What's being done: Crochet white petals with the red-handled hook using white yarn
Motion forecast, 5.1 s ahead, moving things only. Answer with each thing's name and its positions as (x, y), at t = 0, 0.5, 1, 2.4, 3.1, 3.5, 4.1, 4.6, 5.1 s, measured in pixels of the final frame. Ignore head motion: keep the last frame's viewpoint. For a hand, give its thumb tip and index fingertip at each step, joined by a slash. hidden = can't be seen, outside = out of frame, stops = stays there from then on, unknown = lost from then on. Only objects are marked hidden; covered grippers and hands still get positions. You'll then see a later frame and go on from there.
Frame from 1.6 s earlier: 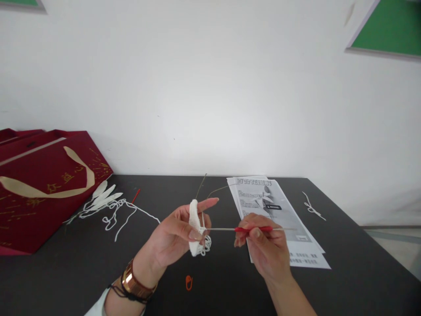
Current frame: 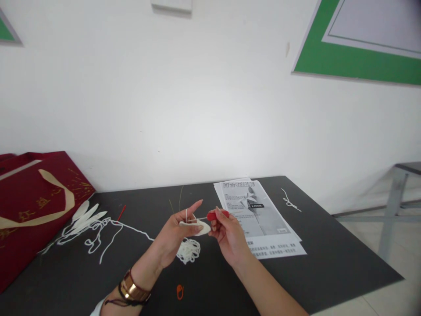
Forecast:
red-handled crochet hook: (218, 215) (216, 217) (215, 223) (228, 239) (218, 249) (208, 247) (230, 231) (217, 218) (218, 217)
white crocheted petal with wire: (196, 227) (193, 227) (189, 228) (185, 243) (187, 227) (184, 225) (187, 234) (188, 231) (189, 226)
left hand: (203, 225)/(201, 202) (202, 223)/(195, 201) (194, 226)/(194, 203) (195, 243)/(199, 229) (194, 222)/(185, 200) (193, 222)/(192, 211) (196, 235)/(199, 213) (195, 229)/(199, 210) (195, 224)/(195, 206)
right hand: (218, 208)/(212, 214) (213, 213)/(209, 215) (210, 225)/(206, 222) (216, 240)/(208, 241) (208, 242)/(197, 236) (205, 251)/(193, 238) (222, 231)/(215, 231) (219, 210)/(214, 214) (217, 213)/(211, 214)

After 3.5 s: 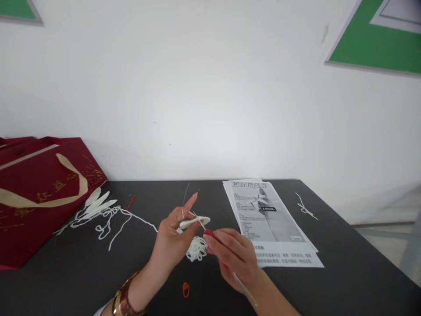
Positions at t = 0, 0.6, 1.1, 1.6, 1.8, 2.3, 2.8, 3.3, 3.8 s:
red-handled crochet hook: (220, 249) (245, 235) (230, 218) (231, 218) (232, 228) (233, 228) (240, 231) (244, 242) (246, 243)
white crocheted petal with wire: (195, 223) (198, 233) (199, 229) (199, 225) (200, 223) (194, 223) (191, 234) (189, 243) (191, 256)
left hand: (204, 220)/(203, 208) (207, 234)/(210, 212) (206, 228)/(210, 208) (205, 223)/(207, 204) (207, 221)/(203, 201) (201, 222)/(200, 196) (195, 238)/(207, 206) (188, 249)/(212, 217) (189, 262)/(217, 230)
right hand: (216, 253)/(205, 238) (236, 234)/(229, 234) (232, 210)/(226, 214) (230, 213)/(223, 214) (224, 228)/(219, 221) (228, 228)/(224, 225) (237, 231)/(232, 228) (240, 245)/(234, 243) (247, 246)/(240, 245)

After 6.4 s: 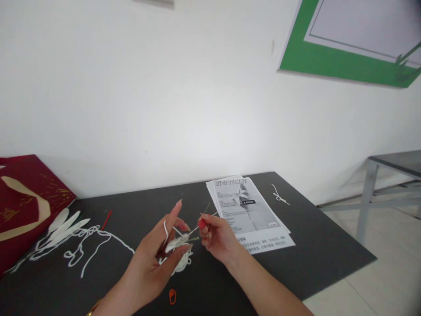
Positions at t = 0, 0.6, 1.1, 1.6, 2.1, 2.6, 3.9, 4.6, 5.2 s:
red-handled crochet hook: (202, 225) (209, 217) (203, 248) (210, 229) (214, 226) (212, 225) (205, 218) (203, 220) (207, 217)
white crocheted petal with wire: (179, 246) (181, 230) (179, 229) (174, 233) (171, 240) (168, 249) (180, 234) (181, 238) (178, 234)
left hand: (182, 241)/(177, 203) (184, 222)/(166, 196) (183, 221)/(171, 198) (178, 228)/(176, 197) (175, 237)/(175, 197) (173, 247)/(179, 202) (188, 231)/(183, 201) (189, 236)/(184, 203) (187, 230)/(181, 205)
right hand: (201, 215)/(201, 220) (209, 210)/(203, 213) (196, 247)/(186, 235) (205, 229)/(200, 227) (213, 226)/(207, 226) (213, 221)/(208, 223) (204, 212)/(199, 216) (204, 212)/(199, 219) (207, 211)/(201, 216)

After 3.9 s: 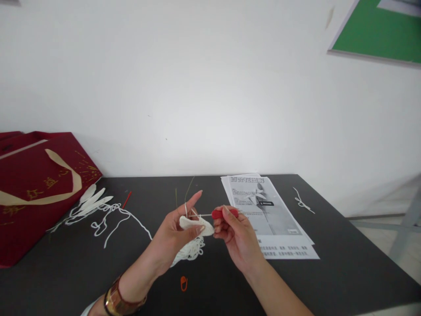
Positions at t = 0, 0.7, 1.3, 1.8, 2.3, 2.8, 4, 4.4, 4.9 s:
red-handled crochet hook: (224, 213) (221, 215) (226, 213) (226, 214) (226, 224) (222, 218) (238, 233) (236, 242) (219, 249)
white crocheted petal with wire: (197, 226) (197, 231) (195, 225) (196, 227) (193, 228) (190, 232) (191, 244) (189, 239) (193, 222)
left hand: (205, 224)/(201, 193) (207, 229)/(201, 195) (203, 222)/(198, 197) (205, 225)/(200, 194) (199, 228)/(201, 199) (197, 234)/(200, 199) (202, 244)/(206, 216) (198, 237)/(191, 239) (200, 218)/(186, 190)
right hand: (224, 207)/(217, 210) (223, 207)/(216, 213) (227, 207)/(219, 211) (226, 206)/(219, 211) (221, 224)/(217, 221) (225, 212)/(220, 215) (238, 233)/(230, 234) (227, 242)/(218, 240) (216, 254)/(204, 239)

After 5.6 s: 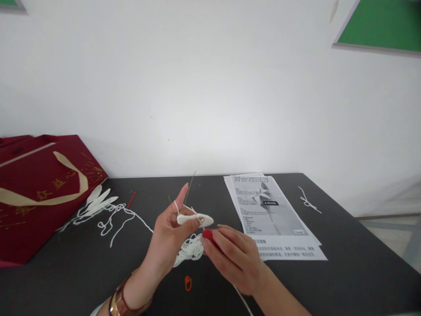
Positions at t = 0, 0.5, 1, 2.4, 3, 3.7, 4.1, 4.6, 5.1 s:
red-handled crochet hook: (217, 248) (231, 248) (246, 223) (222, 250) (238, 229) (241, 239) (240, 230) (226, 216) (226, 214)
white crocheted petal with wire: (196, 219) (194, 218) (199, 234) (198, 217) (191, 226) (182, 236) (183, 249) (199, 227) (194, 220)
left hand: (202, 215)/(187, 186) (200, 216)/(194, 186) (205, 237)/(207, 197) (202, 216)/(191, 188) (193, 228)/(197, 191) (180, 239)/(204, 204) (182, 253)/(206, 215) (202, 228)/(211, 207) (202, 215)/(200, 193)
right hand: (213, 253)/(201, 244) (225, 244)/(215, 237) (246, 219)/(237, 223) (217, 250)/(207, 237) (232, 228)/(228, 224) (237, 241)/(230, 238) (242, 229)/(236, 229) (229, 210)/(224, 211) (225, 209)/(219, 210)

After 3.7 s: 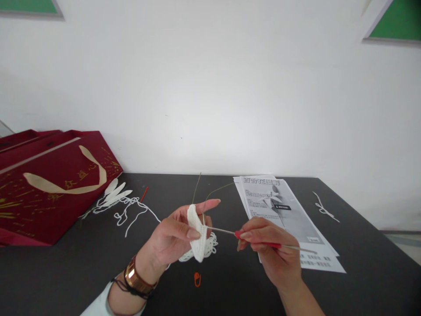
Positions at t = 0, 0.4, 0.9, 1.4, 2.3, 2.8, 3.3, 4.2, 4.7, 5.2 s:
red-handled crochet hook: (258, 241) (256, 232) (239, 217) (239, 214) (241, 237) (251, 225) (255, 229) (241, 216) (231, 215) (222, 203)
white crocheted petal with wire: (197, 233) (199, 245) (212, 225) (207, 218) (209, 220) (204, 222) (201, 230) (212, 223) (210, 221) (209, 219)
left hand: (196, 235)/(218, 202) (198, 249)/(220, 214) (215, 226)/(224, 206) (215, 213)/(213, 192) (215, 218)/(215, 194) (210, 218)/(211, 188) (205, 233)/(217, 199) (222, 220)/(220, 198) (221, 216)/(216, 200) unknown
right hand: (253, 242)/(246, 239) (259, 230)/(252, 231) (242, 211)/(237, 211) (239, 209)/(232, 209) (234, 234)/(226, 226) (248, 225)/(243, 223) (255, 229)/(248, 228) (240, 210)/(231, 212) (223, 213)/(221, 211) (214, 203)/(211, 202)

